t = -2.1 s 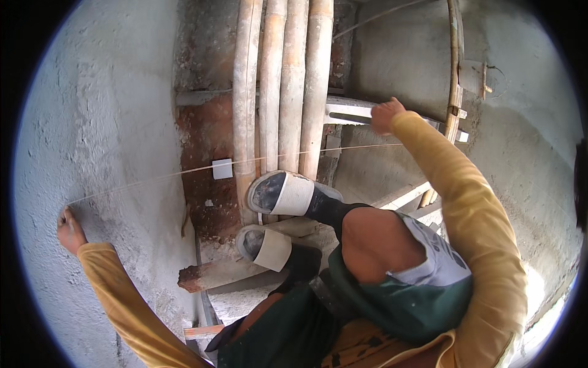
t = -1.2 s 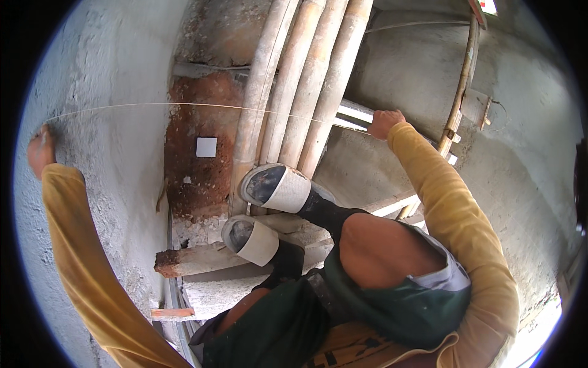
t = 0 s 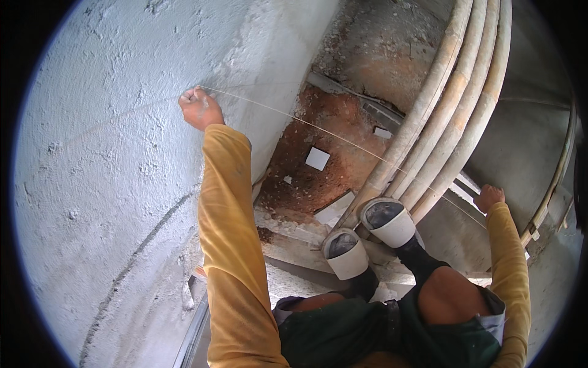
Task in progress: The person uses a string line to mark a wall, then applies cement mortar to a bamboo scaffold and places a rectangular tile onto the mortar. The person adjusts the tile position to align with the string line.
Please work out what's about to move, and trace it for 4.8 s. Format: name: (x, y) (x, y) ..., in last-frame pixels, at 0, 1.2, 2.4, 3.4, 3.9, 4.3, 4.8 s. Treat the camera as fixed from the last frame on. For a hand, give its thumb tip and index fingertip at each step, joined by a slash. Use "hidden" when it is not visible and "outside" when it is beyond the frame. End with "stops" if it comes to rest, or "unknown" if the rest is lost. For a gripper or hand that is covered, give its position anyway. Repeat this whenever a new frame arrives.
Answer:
thin white string line: (345, 141) (345, 142) (347, 144) (367, 143) (328, 141) (335, 143) (337, 142)
hatchet with metal pipe handle: (469, 191) (468, 192) (470, 188) (467, 88) (462, 84) stops
left hand: (197, 88)/(196, 91) (204, 95)/(204, 98) (196, 91)/(200, 93) (239, 90)/(243, 89) (189, 101)/(192, 101) stops
right hand: (481, 200)/(484, 196) (479, 200)/(484, 196) (482, 194)/(486, 191) (473, 120)/(480, 118) (469, 117)/(477, 112) stops

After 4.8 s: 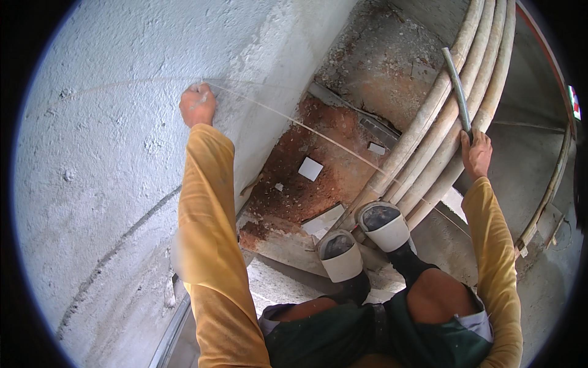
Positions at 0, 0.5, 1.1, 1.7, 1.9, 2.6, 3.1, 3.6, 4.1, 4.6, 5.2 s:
thin white string line: (340, 146) (355, 141) (359, 113) (358, 116) (359, 116) (372, 116) (369, 117) (370, 125) (360, 124) (342, 108) (314, 108)
small metal nail: hidden hidden (349, 111) (355, 111) (356, 111) (369, 116) (365, 118) (366, 123) (355, 113) (336, 101) (237, 79)
left hand: (204, 85)/(207, 91) (256, 87)/(259, 87) (344, 121)/(344, 110) (348, 122)/(347, 113) (349, 122)/(347, 109) (364, 126)/(364, 115) (362, 128)/(361, 122) (363, 131)/(362, 124) (349, 121)/(350, 104) (335, 109)/(334, 103) (234, 79)/(236, 79)
right hand: (464, 133)/(472, 129) (461, 114)/(462, 108) (362, 119)/(357, 111) (372, 121)/(365, 120) (370, 122)/(365, 118) (382, 122)/(374, 123) (376, 123)/(371, 127) (378, 126)/(373, 131) (369, 135)/(365, 134) (350, 111)/(347, 110) (355, 142)/(359, 136)

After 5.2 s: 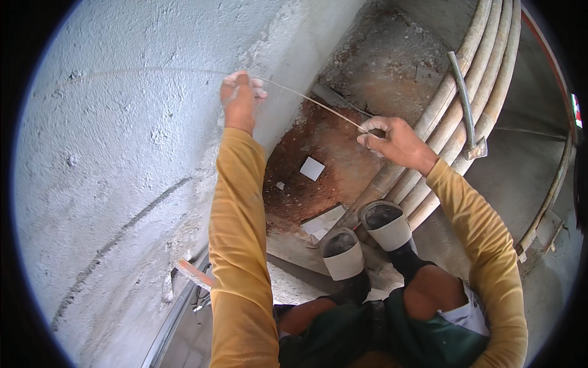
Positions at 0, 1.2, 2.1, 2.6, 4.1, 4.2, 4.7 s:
thin white string line: (322, 105) (291, 83) hidden hidden (342, 165) (341, 165) (349, 181)
hatchet with metal pipe handle: (467, 110) (467, 110) (467, 110) (467, 110) (451, 130) stops
small metal nail: (246, 74) hidden hidden hidden (191, 86) (189, 87) (183, 93)
left hand: (243, 74)/(245, 74) (258, 65)/(265, 61) (270, 66)/(273, 62) (274, 74)/(277, 70) (183, 83)/(186, 81) (181, 84)/(183, 84) (174, 90)/(177, 89)
right hand: (362, 140)/(365, 134) (304, 89)/(310, 84) (284, 73)/(287, 75) (283, 83)/(290, 83) (440, 142)/(450, 151) (436, 143)/(449, 147) (449, 147)/(436, 92)

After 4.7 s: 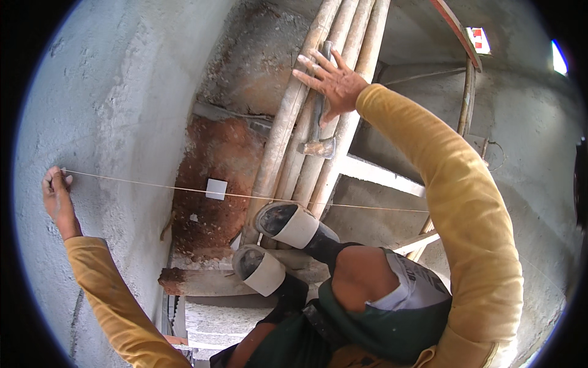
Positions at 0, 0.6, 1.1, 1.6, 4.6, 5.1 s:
thin white string line: (239, 195) (241, 205) (242, 206) (239, 207) hidden hidden
hatchet with metal pipe handle: (319, 109) (319, 109) (319, 109) (318, 106) (360, 172) (358, 173)
small metal nail: (63, 170) (67, 179) (67, 181) (71, 185) hidden hidden
left hand: (55, 170)/(58, 168) (58, 180)/(61, 177) (59, 181)/(61, 179) (62, 185)/(64, 182) unknown
right hand: (326, 122)/(295, 73) (326, 116)/(297, 66) (323, 117)/(299, 70) (306, 142)/(323, 137) (369, 189)/(380, 183) (368, 189)/(376, 180)

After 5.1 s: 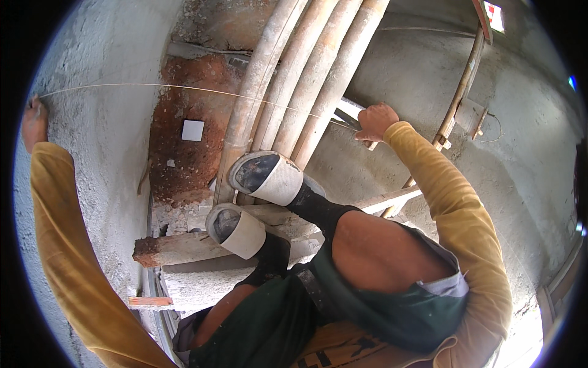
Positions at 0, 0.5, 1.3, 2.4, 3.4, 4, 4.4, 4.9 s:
thin white string line: hidden (213, 94) (187, 97) (195, 108) (189, 107) (168, 100) (170, 100) (158, 100)
hatchet with metal pipe handle: (351, 121) (352, 121) (356, 121) (357, 121) (406, 102) (455, 67) (445, 103) (329, 135)
right hand: (360, 138)/(370, 130) (359, 137)/(373, 131) (364, 135)/(373, 129) (364, 135)/(373, 126) (401, 127)/(402, 131) (419, 104)/(413, 87) (400, 112)/(393, 96) (331, 132)/(310, 103)

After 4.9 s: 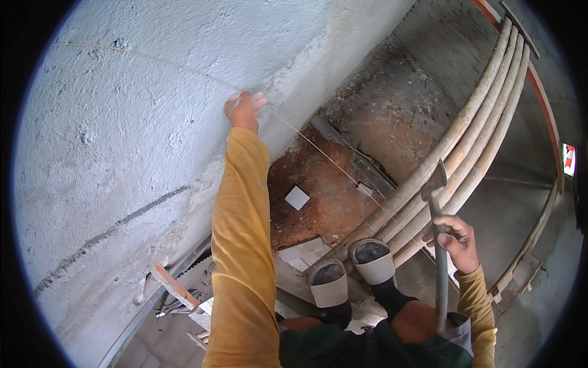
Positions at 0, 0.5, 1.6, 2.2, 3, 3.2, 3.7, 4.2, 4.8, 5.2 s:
thin white string line: (336, 166) (334, 165) (346, 170) (345, 169) (302, 127) (298, 124) (335, 162) (341, 163) (341, 165) (336, 159)
hatchet with metal pipe handle: (439, 239) (385, 124) (281, 93) (274, 83) (355, 139) (348, 134) (272, 76) (279, 90) (274, 94) (268, 85)
left hand: (247, 92)/(245, 94) (247, 92)/(247, 93) (252, 88)/(253, 91) (250, 90)/(249, 93) (246, 90)/(255, 87) stops
right hand: (442, 237)/(436, 220) (399, 135)/(393, 118) (285, 91)/(277, 83) (282, 90)/(278, 80) (358, 148)/(351, 134) (350, 140)/(344, 128) (284, 78)/(285, 69) (280, 83)/(282, 73) (273, 80)/(277, 69) (275, 79)/(279, 69)

